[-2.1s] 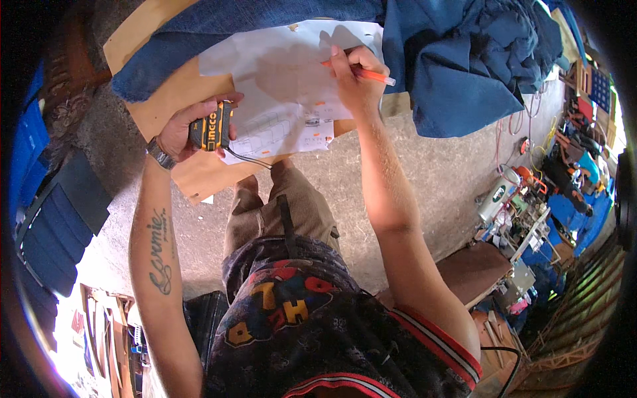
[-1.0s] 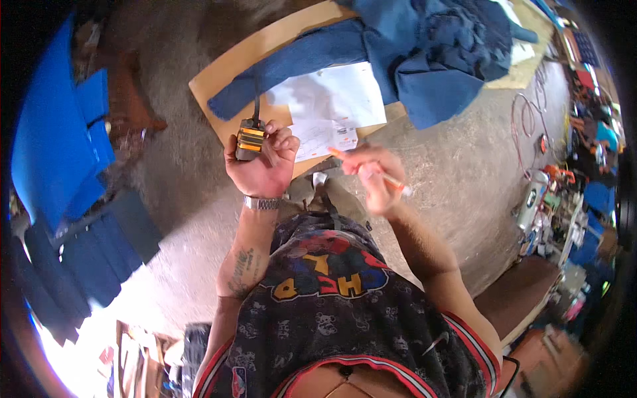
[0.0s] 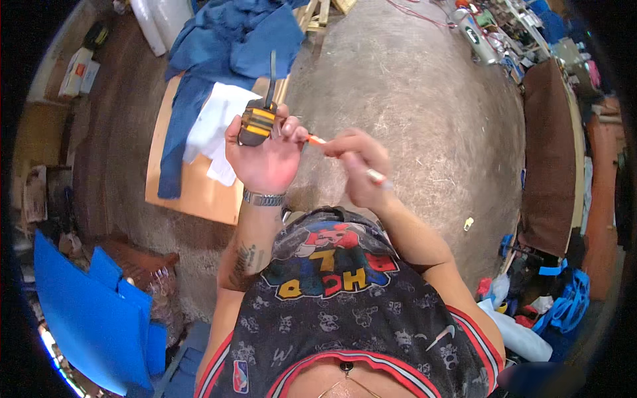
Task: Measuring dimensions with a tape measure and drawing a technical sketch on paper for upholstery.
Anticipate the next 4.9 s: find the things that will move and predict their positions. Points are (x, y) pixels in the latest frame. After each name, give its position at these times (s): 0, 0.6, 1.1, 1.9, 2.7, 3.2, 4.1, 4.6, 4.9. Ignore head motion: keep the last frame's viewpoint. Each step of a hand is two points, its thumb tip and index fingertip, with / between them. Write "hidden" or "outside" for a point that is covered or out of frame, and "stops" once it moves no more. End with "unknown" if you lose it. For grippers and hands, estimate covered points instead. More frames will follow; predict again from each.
black and yellow tape measure: (257, 121) (443, 61) (435, 8) outside outside outside outside hidden hidden
orange pen: (348, 159) (497, 86) (484, 27) outside outside outside outside outside outside
left hand: (234, 119)/(275, 102) (427, 45)/(455, 54) outside/(446, 8) outside outside outside outside outside outside
right hand: (336, 156)/(328, 149) (493, 73)/(488, 80) (485, 21)/(478, 24) outside outside outside outside outside outside

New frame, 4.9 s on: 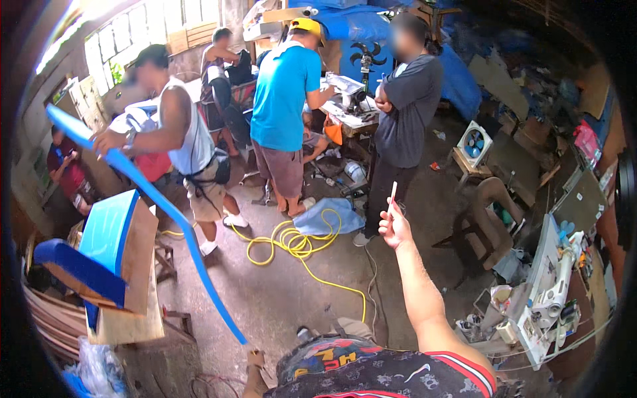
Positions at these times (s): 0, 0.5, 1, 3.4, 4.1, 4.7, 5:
orange pen: (391, 197) (378, 118) (374, 113) hidden hidden hidden hidden
left hand: (261, 351)/(260, 353) (269, 322)/(266, 322) (330, 351)/(328, 357) outside unknown
right hand: (393, 205)/(388, 200) (379, 120)/(376, 121) (376, 114)/(370, 111) outside unknown

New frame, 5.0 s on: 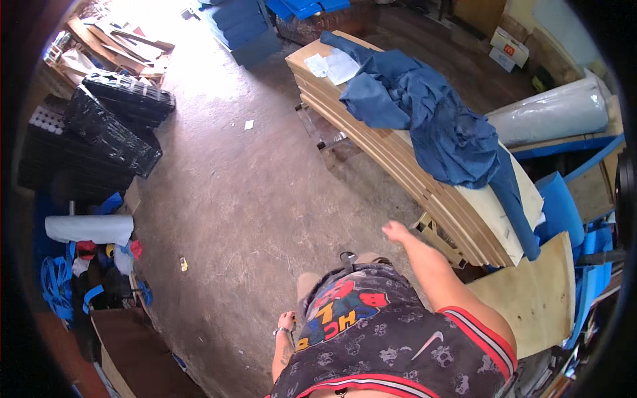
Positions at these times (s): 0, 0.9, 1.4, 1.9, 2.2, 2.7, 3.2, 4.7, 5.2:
black and yellow tape measure: hidden (195, 178) (216, 136) (249, 84) (250, 113) (268, 131) (281, 143) hidden (488, 381)
white paper sheets with sketches: (333, 67) (333, 67) (317, 62) (250, 71) (226, 117) (279, 161) (281, 167) (438, 304) outside
left hand: (293, 311)/(294, 313) (199, 168)/(202, 169) (222, 118)/(223, 123) (253, 77)/(255, 95) (250, 119)/(259, 125) (278, 150)/(287, 146) (281, 151)/(289, 148) (408, 293)/(407, 289) (482, 387)/(481, 388)
right hand: (381, 230)/(386, 228) (329, 86)/(322, 94) (319, 93)/(319, 93) (226, 112)/(251, 109) (206, 163)/(224, 167) (238, 175)/(241, 190) (261, 191)/(260, 199) (322, 333)/(319, 334) outside

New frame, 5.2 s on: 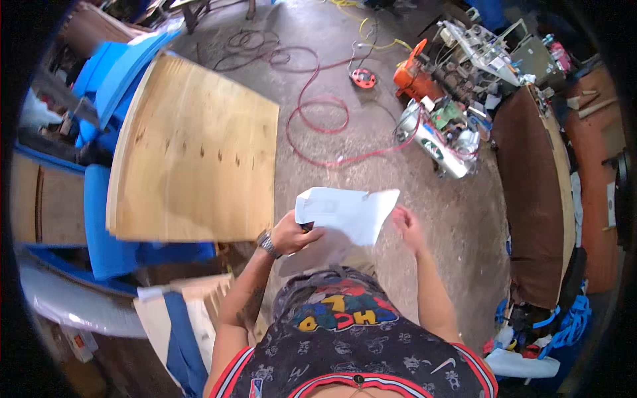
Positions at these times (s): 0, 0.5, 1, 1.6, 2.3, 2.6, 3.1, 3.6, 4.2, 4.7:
black and yellow tape measure: (307, 227) (275, 77) (312, 0) outside outside outside hidden hidden hidden hidden
white paper sheets with sketches: (344, 214) (306, 70) outside outside outside outside outside outside outside outside
left hand: (321, 232)/(322, 221) (288, 76)/(286, 77) (320, 1)/(317, 5) outside outside outside outside outside outside outside
right hand: (393, 218)/(395, 206) (338, 74)/(334, 76) (372, 6)/(374, 7) outside outside outside outside outside outside outside

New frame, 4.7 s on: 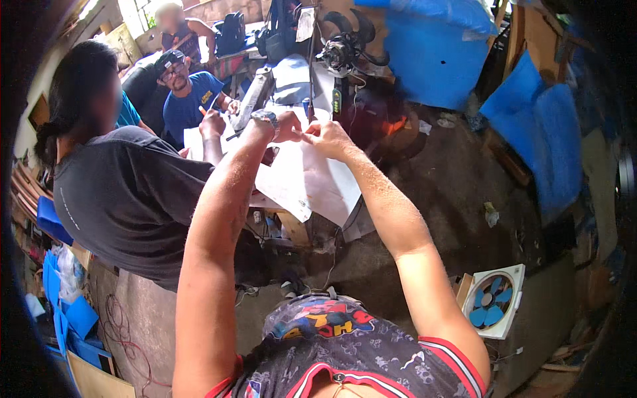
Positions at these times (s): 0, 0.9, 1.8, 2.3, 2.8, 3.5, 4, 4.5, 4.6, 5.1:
black and yellow tape measure: hidden (286, 138) (287, 144) (267, 206) (248, 282) (228, 357) hidden hidden hidden hidden
white paper sheets with sketches: (311, 179) (300, 184) (306, 184) (306, 194) (292, 193) (292, 193) hidden hidden hidden hidden
left hand: (298, 138)/(292, 134) (315, 138)/(308, 138) (312, 141)/(304, 142) (297, 144)/(290, 140) (249, 256)/(257, 257) (227, 357)/(223, 353) (263, 381)/(266, 375) (195, 388)/(197, 383) (180, 393)/(182, 389) (133, 388)/(134, 383)
right hand: (303, 137)/(309, 135) (314, 135)/(316, 139) (313, 137)/(314, 141) (316, 152)/(316, 147) (326, 180)/(333, 162) (236, 318)/(233, 310) (199, 315)/(205, 311) (146, 323)/(149, 318) (125, 331)/(127, 327) (112, 339)/(113, 335)

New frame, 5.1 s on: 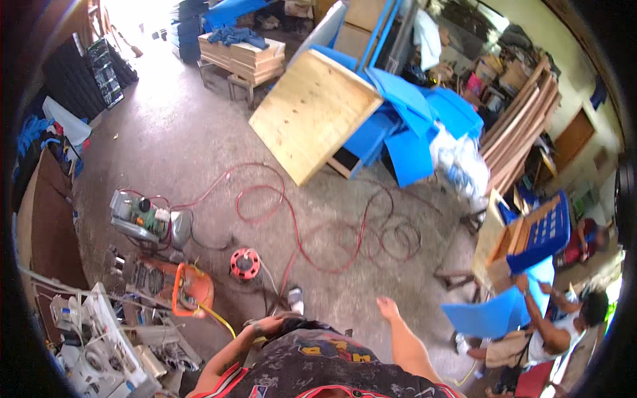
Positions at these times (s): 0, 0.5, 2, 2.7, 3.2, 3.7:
left hand: (289, 321)/(297, 318) (248, 277)/(251, 274) (189, 97)/(186, 105) (195, 44)/(197, 41) (214, 24)/(216, 22) (217, 34)/(214, 39)
right hand: (376, 299)/(379, 298) (344, 266)/(346, 271) (232, 73)/(235, 75) (228, 29)/(235, 27) (241, 36)/(248, 37) (245, 35)/(242, 43)

